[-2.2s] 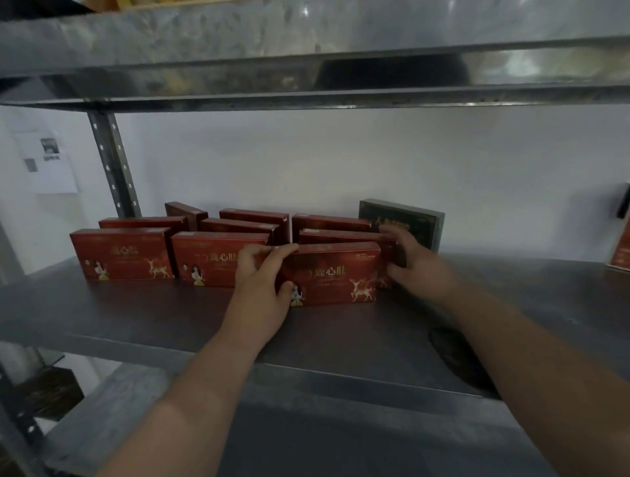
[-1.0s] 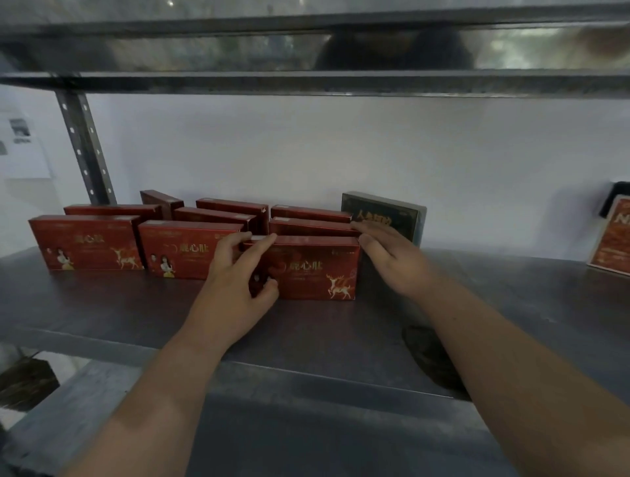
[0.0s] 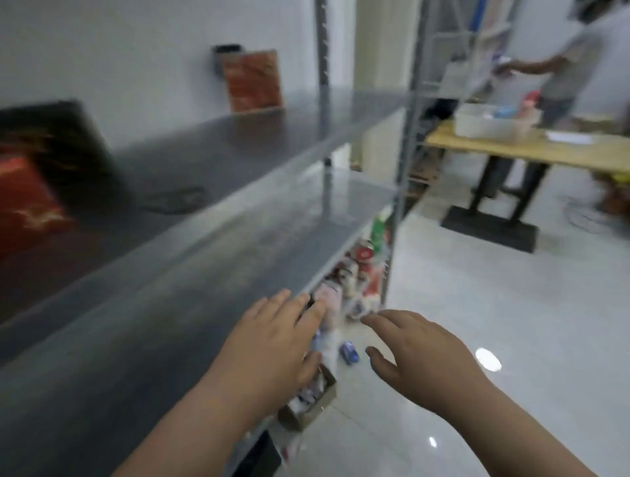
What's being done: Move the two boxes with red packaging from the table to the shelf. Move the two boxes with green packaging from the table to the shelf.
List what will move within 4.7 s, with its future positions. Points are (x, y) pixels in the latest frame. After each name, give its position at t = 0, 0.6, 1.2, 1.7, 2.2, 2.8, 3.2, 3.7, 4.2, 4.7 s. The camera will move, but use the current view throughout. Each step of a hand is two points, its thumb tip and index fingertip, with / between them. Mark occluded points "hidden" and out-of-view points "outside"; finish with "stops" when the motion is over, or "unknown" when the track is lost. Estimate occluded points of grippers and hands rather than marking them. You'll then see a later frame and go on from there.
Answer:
green box with gold lettering: hidden outside outside outside outside outside (563, 400) (436, 305) (390, 272) (272, 218)
green box with gold lettering: hidden outside outside outside outside outside outside (546, 322) (473, 234) (367, 153)
left hand: (311, 359)/(307, 319) outside outside outside outside outside (533, 344)/(540, 350) (405, 271)/(403, 279) (350, 255)/(369, 249) (205, 193)/(212, 165)
right hand: (374, 357)/(368, 333) outside outside unknown

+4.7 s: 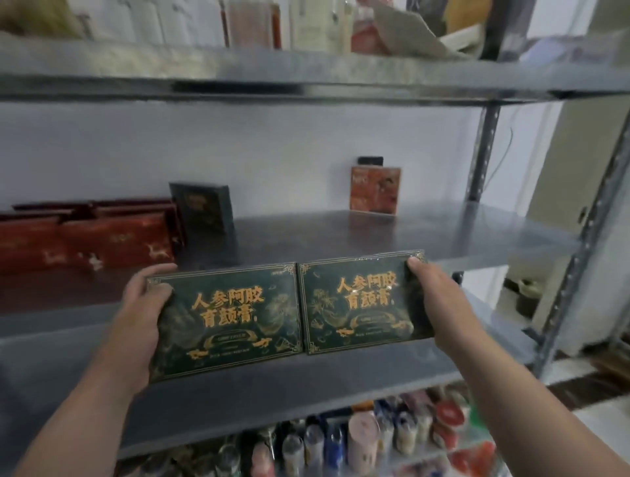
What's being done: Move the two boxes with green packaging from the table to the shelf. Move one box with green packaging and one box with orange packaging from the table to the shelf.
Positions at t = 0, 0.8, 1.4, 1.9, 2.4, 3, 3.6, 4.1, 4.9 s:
green box with gold lettering: (226, 320) (238, 219) (237, 215) (234, 215) (230, 216) (225, 215) (225, 215) hidden hidden
green box with gold lettering: (364, 302) (312, 207) (298, 201) (291, 199) (290, 199) (287, 198) (287, 198) hidden hidden
left hand: (172, 283)/(184, 267) (230, 206)/(210, 193) (222, 210)/(215, 191) (216, 220)/(215, 192) (215, 220)/(210, 191) (280, 253)/(275, 242) (322, 327)/(319, 294) (433, 474)/(424, 447) outside
right hand: (410, 259)/(401, 276) (324, 185)/(337, 183) (309, 188)/(316, 185) (305, 191)/(319, 176) (314, 204)/(315, 188) (312, 237)/(317, 231) (357, 340)/(354, 311) outside/(461, 473) outside

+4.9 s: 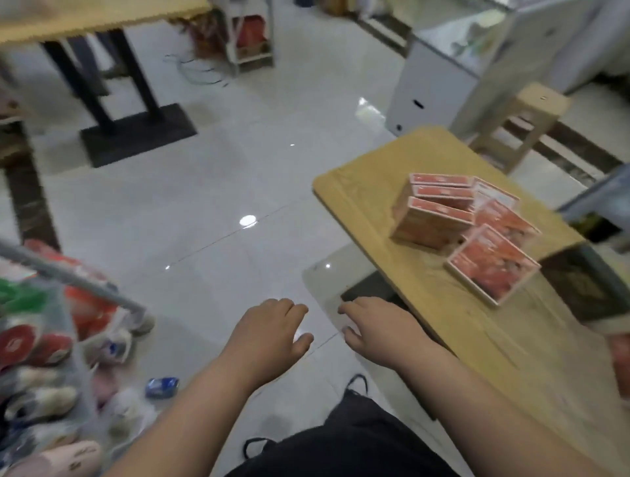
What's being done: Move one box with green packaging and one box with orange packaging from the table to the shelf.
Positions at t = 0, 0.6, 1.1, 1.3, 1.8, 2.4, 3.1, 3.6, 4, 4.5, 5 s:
green box with gold lettering: (585, 282) (585, 282) (585, 282) (585, 282) (577, 278) (558, 313) (423, 292) (118, 240) outside hidden hidden
orange NFC box: (493, 264) (493, 264) (493, 264) (493, 264) (490, 275) (502, 316) (351, 335) outside hidden hidden hidden
left hand: (308, 335)/(298, 322) (524, 336)/(504, 315) (547, 311)/(537, 298) (531, 277)/(527, 261) (486, 273)/(498, 244) (481, 305)/(494, 287) (338, 322)/(311, 308) outside unknown
right hand: (342, 322)/(337, 303) (552, 337)/(540, 321) (613, 335)/(602, 323) (625, 319)/(625, 305) (619, 311)/(620, 285) (588, 346)/(600, 326) (464, 281)/(467, 270) (121, 217)/(102, 189) outside unknown

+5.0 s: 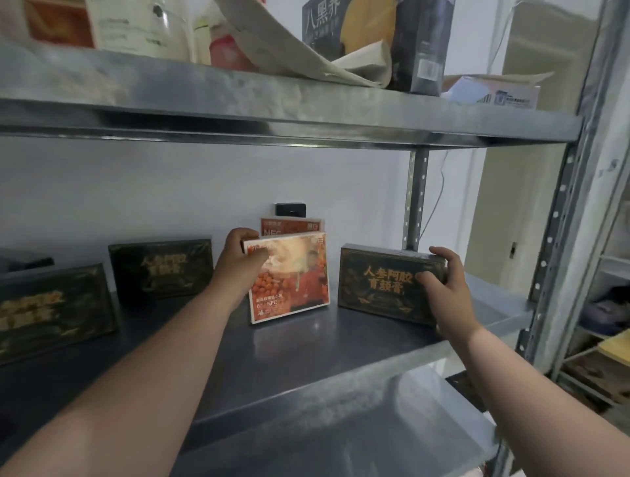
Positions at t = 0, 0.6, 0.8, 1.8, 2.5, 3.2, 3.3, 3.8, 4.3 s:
green box with gold lettering: (49, 313) (49, 313) (49, 313) (49, 313) (49, 313) (49, 313) (49, 313) (21, 320) outside
green box with gold lettering: (391, 285) (388, 278) (388, 282) (190, 295) (148, 283) (145, 284) (147, 284) (158, 285) (160, 292)
green box with gold lettering: (25, 261) (25, 261) (25, 261) (25, 261) (21, 263) outside stops
orange NFC box: (287, 276) (298, 262) stops
left hand: (265, 250)/(258, 234) (281, 242)/(274, 228) (280, 252)/(268, 225) (2, 250)/(23, 238) (36, 264)/(53, 251) (45, 242)/(59, 223) (56, 232)/(64, 217) (35, 298)/(61, 258) (149, 412)/(150, 371)
right hand: (421, 272)/(429, 250) (410, 267)/(424, 247) (412, 267)/(423, 243) (190, 301)/(196, 253) (161, 295)/(173, 251) (162, 291)/(170, 253) (175, 289)/(172, 252) (180, 295)/(174, 250) (175, 402)/(194, 365)

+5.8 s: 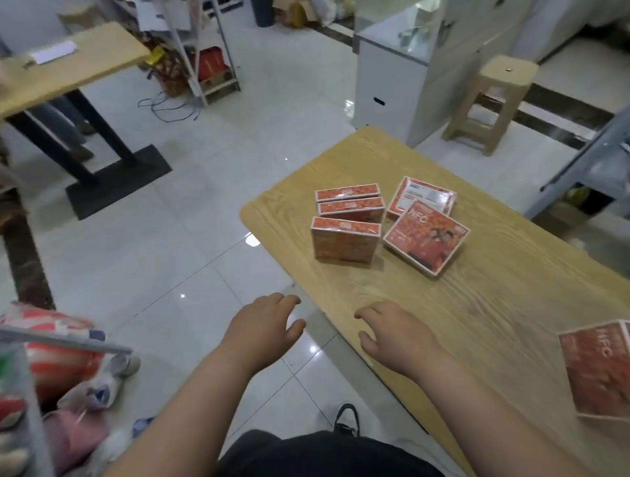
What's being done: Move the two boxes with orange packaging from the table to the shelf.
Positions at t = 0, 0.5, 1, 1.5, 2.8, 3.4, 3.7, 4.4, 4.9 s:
orange NFC box: (345, 240) (345, 240) (351, 242) (336, 276) outside outside hidden hidden hidden
orange NFC box: (350, 208) (350, 208) (351, 210) (358, 256) (22, 395) outside outside hidden hidden
left hand: (303, 315)/(300, 293) (319, 266)/(323, 241) (312, 247)/(318, 234) (307, 276)/(313, 264) outside outside unknown
right hand: (361, 331)/(356, 313) (391, 261)/(384, 238) (381, 216)/(378, 199) (385, 273)/(383, 254) outside outside unknown

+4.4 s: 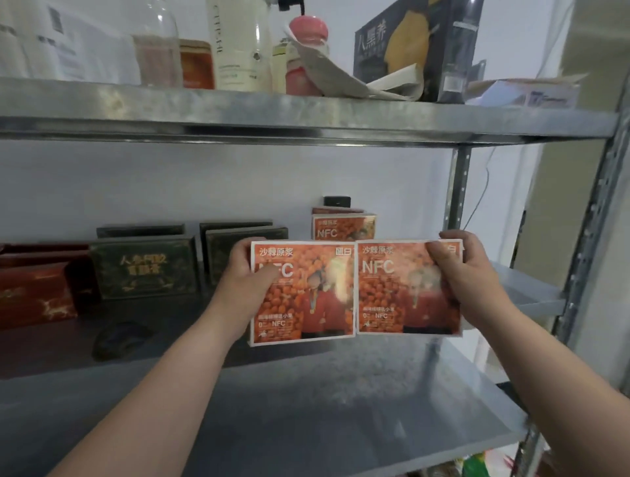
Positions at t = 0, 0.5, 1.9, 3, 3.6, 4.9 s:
orange NFC box: (302, 292) (370, 253) (378, 246) (374, 245) (371, 242) hidden
orange NFC box: (409, 287) (432, 246) (414, 226) (411, 223) (405, 222) hidden
left hand: (279, 264)/(269, 242) (341, 244)/(336, 219) (359, 250)/(347, 220) (353, 247)/(343, 220) (354, 245)/(343, 221) outside
right hand: (429, 241)/(439, 235) (452, 218)/(455, 213) (355, 204)/(351, 203) (384, 218)/(376, 205) (383, 225)/(377, 205) outside

